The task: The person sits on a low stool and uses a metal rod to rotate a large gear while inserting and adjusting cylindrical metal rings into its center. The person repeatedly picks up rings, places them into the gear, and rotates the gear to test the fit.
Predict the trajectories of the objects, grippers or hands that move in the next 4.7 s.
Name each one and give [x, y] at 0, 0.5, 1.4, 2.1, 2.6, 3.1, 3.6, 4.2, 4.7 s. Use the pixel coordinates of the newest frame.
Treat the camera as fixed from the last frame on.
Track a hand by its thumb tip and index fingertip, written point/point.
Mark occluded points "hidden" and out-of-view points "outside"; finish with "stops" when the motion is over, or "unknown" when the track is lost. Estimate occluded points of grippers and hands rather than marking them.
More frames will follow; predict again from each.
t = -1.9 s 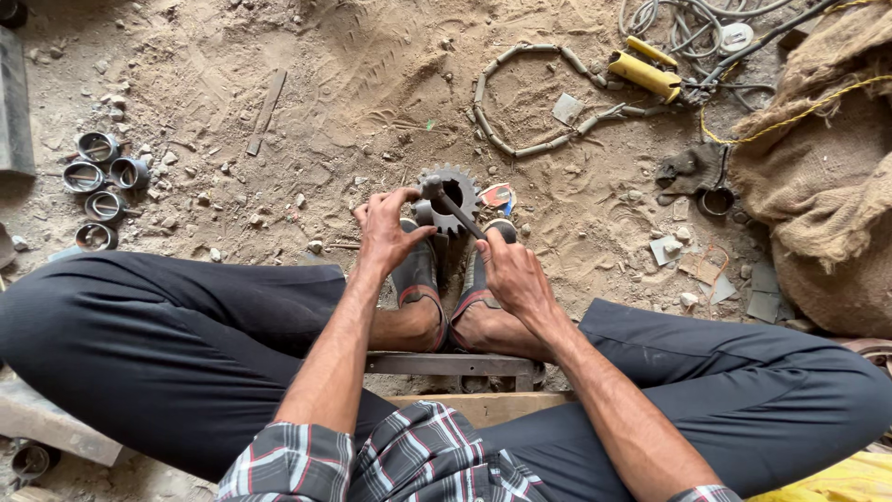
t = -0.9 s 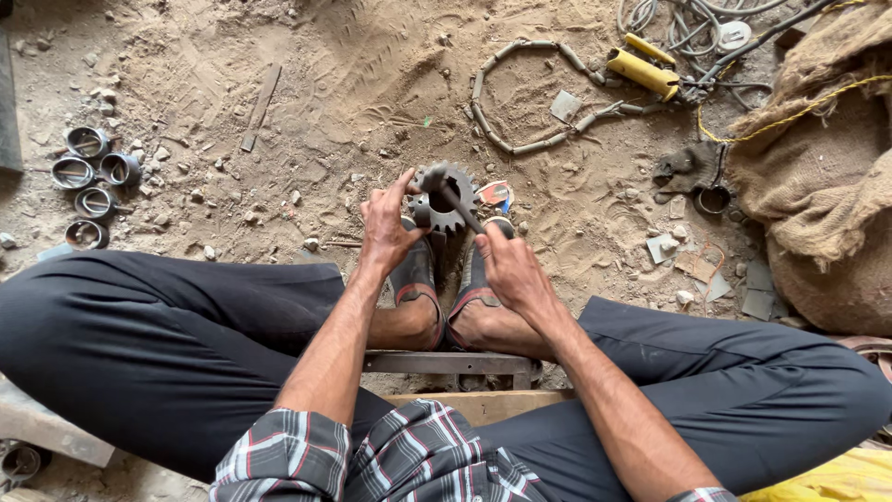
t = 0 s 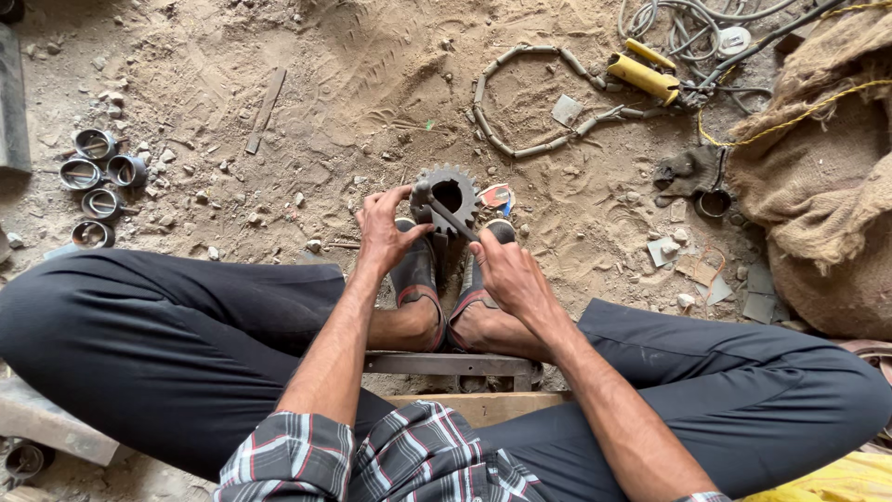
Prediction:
small metal hammer: [454, 222] [458, 211] [455, 215] [462, 205] [452, 220] [462, 229] [467, 231] [481, 228] [486, 237]
metal ring with hole: [422, 215] [419, 211] [417, 212] [420, 211] [412, 215] [414, 207] [438, 135] [465, 194] [463, 212]
left hand: [432, 233]/[413, 191] [429, 233]/[416, 192] [429, 234]/[411, 195] [427, 233]/[413, 184] [420, 231]/[410, 195] [426, 224]/[406, 192] [459, 173]/[418, 113] [484, 215]/[453, 176] [483, 228]/[459, 195]
right hand: [474, 245]/[484, 246] [474, 238]/[481, 255] [476, 241]/[481, 255] [484, 234]/[491, 250] [472, 242]/[483, 251] [481, 248]/[492, 266] [477, 267]/[486, 247] [471, 240]/[487, 186] [466, 236]/[474, 185]

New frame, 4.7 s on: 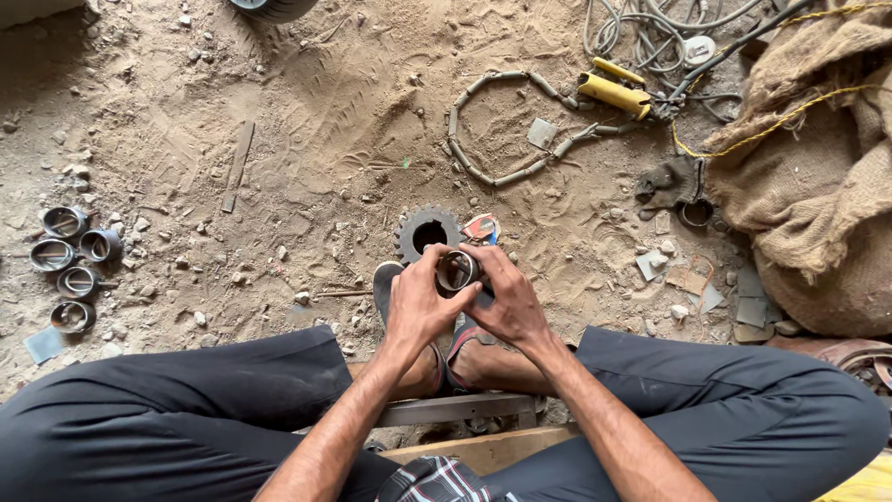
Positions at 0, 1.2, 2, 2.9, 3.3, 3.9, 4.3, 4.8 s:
small metal hammer: [481, 289] [448, 252] [453, 251] [485, 283] stops
metal ring with hole: [456, 271] [456, 278] [461, 277] [438, 247] [444, 245] [459, 251] [457, 258] [451, 264]
metal ring with hole: [695, 212] [695, 212] [695, 212] [695, 212] [677, 220] [580, 231] [489, 245] [486, 243]
left hand: [477, 286]/[450, 252] [479, 288]/[454, 269] [483, 289]/[460, 261] [455, 263]/[438, 229] [460, 262]/[442, 223] [474, 275]/[461, 226] [473, 286]/[459, 235] [473, 286]/[453, 237]
right hand: [460, 295]/[465, 244] [451, 306]/[465, 244] [462, 300]/[468, 255] [663, 245]/[664, 236] [656, 233]/[661, 230] [577, 241]/[584, 213] [488, 254]/[492, 224] [481, 253]/[489, 222]

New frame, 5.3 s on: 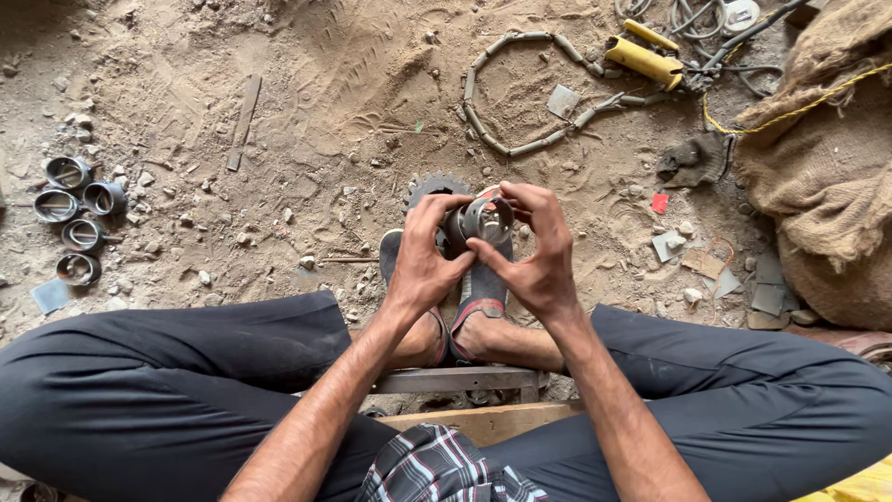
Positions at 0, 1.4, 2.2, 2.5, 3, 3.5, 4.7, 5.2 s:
metal ring with hole: [459, 227] [466, 228] [473, 225] [460, 208] [477, 219] [476, 219] [463, 220] [462, 221]
metal ring with hole: [488, 219] [500, 229] [505, 216] [508, 213] [506, 219] [504, 219] [521, 210] [515, 214]
left hand: [479, 250]/[469, 199] [479, 255]/[483, 198] [493, 247]/[481, 193] [477, 222]/[465, 187] [488, 247]/[480, 194] [488, 245]/[480, 193] [476, 246]/[475, 197] [478, 248]/[475, 198]
right hand: [470, 243]/[505, 182] [472, 250]/[508, 178] [501, 229]/[503, 187] [502, 225]/[506, 184] [505, 241]/[505, 187] [502, 242]/[500, 187] [497, 242]/[491, 188] [493, 243]/[488, 191]

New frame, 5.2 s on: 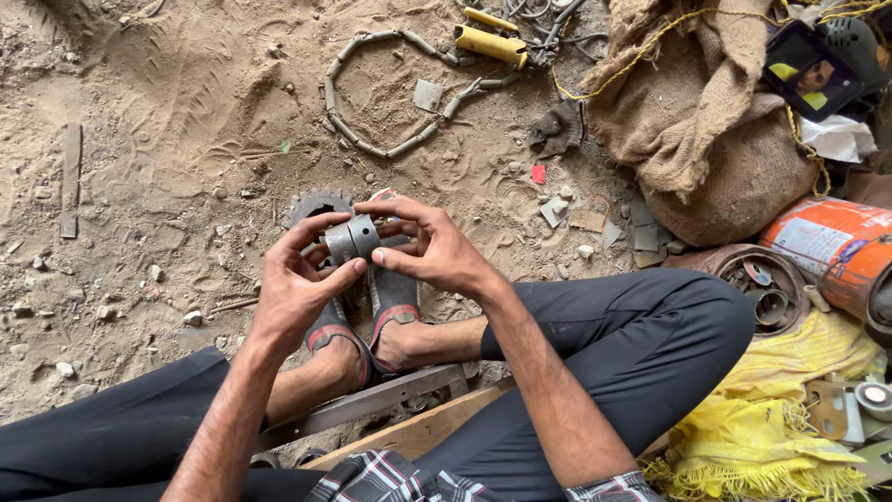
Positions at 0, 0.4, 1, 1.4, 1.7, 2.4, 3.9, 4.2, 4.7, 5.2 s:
metal ring with hole: [340, 244] [338, 244] [344, 264] [350, 253] [337, 239] [355, 239] stops
metal ring with hole: [364, 237] [365, 238] [374, 264] [373, 260] [412, 226] [372, 237] stops
left hand: [362, 267]/[349, 217] [360, 267]/[348, 219] [356, 267]/[346, 232] [361, 261]/[353, 229] [345, 243]/[344, 222] [374, 270]/[357, 212] stops
right hand: [375, 260]/[358, 208] [370, 276]/[356, 199] [369, 293]/[349, 237] [382, 287]/[352, 225] [395, 241]/[402, 187] [384, 257]/[375, 206] stops

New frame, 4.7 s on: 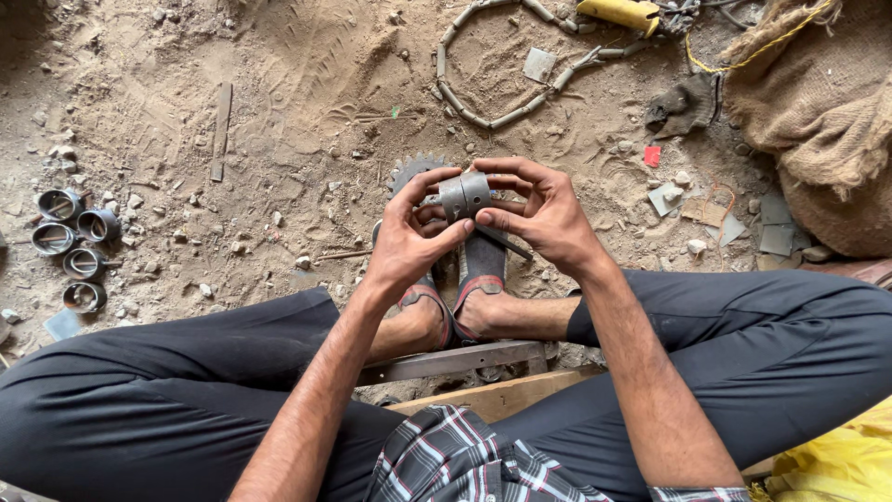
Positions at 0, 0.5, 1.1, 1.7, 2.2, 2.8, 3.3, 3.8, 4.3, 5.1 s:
small metal hammer: [489, 234] [489, 234] [489, 234] [489, 234] [459, 227] [444, 230] [439, 205] [425, 205] [402, 214] [420, 200]
metal ring with hole: [452, 199] [452, 200] [447, 199] [437, 186] [424, 195] [416, 194] [393, 191] [377, 206] [383, 207] [389, 205]
metal ring with hole: [475, 191] [474, 192] [469, 193] [549, 209] [562, 238] stops
left hand: [470, 228]/[460, 173] [469, 228]/[459, 174] [466, 219]/[452, 173] [444, 210]/[438, 165] [395, 206]/[427, 153] [412, 196]/[416, 173] [409, 197]/[389, 168] [395, 218]/[372, 186] [402, 224]/[378, 187] [406, 224]/[372, 177]
right hand: [481, 219]/[477, 164] [479, 220]/[474, 166] [478, 232]/[472, 164] [552, 221]/[557, 189] [470, 241]/[471, 218] [464, 240]/[473, 231] [464, 221]/[466, 212] [451, 229]/[444, 209] [437, 230]/[432, 209] [447, 223]/[441, 201]

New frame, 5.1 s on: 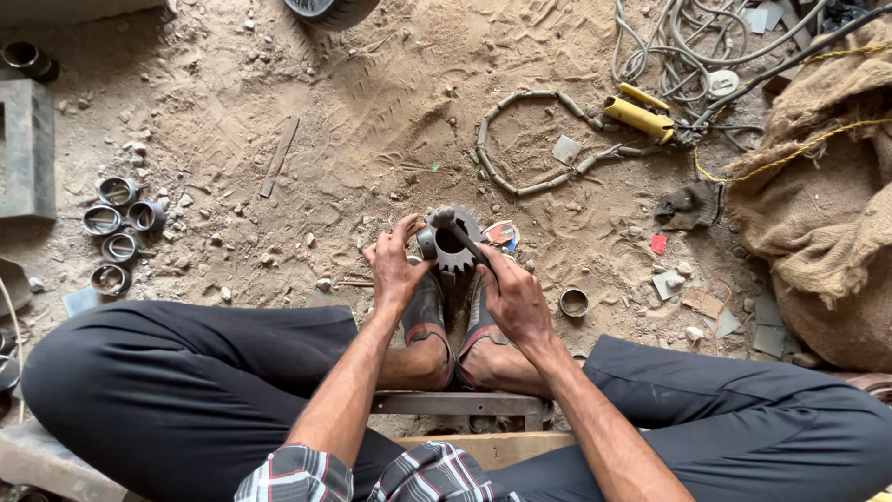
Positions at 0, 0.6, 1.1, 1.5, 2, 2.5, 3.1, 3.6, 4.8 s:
small metal hammer: [470, 244] [483, 246] [488, 245] [486, 267] [508, 262] stops
metal ring with hole: [425, 244] [432, 236] [431, 236] [409, 218] [418, 267] [430, 273] [433, 278] [438, 278] [448, 268]
left hand: [436, 263]/[416, 216] [442, 260]/[429, 222] [440, 262]/[426, 224] [414, 204]/[401, 201] [398, 239]/[429, 262] [411, 246]/[435, 264] [417, 250]/[439, 271] [423, 253]/[444, 267] [461, 280]/[446, 254]
right hand: [481, 269]/[478, 249] [490, 269]/[487, 249] [492, 266]/[493, 249] [502, 293]/[501, 269] outside outside outside outside outside

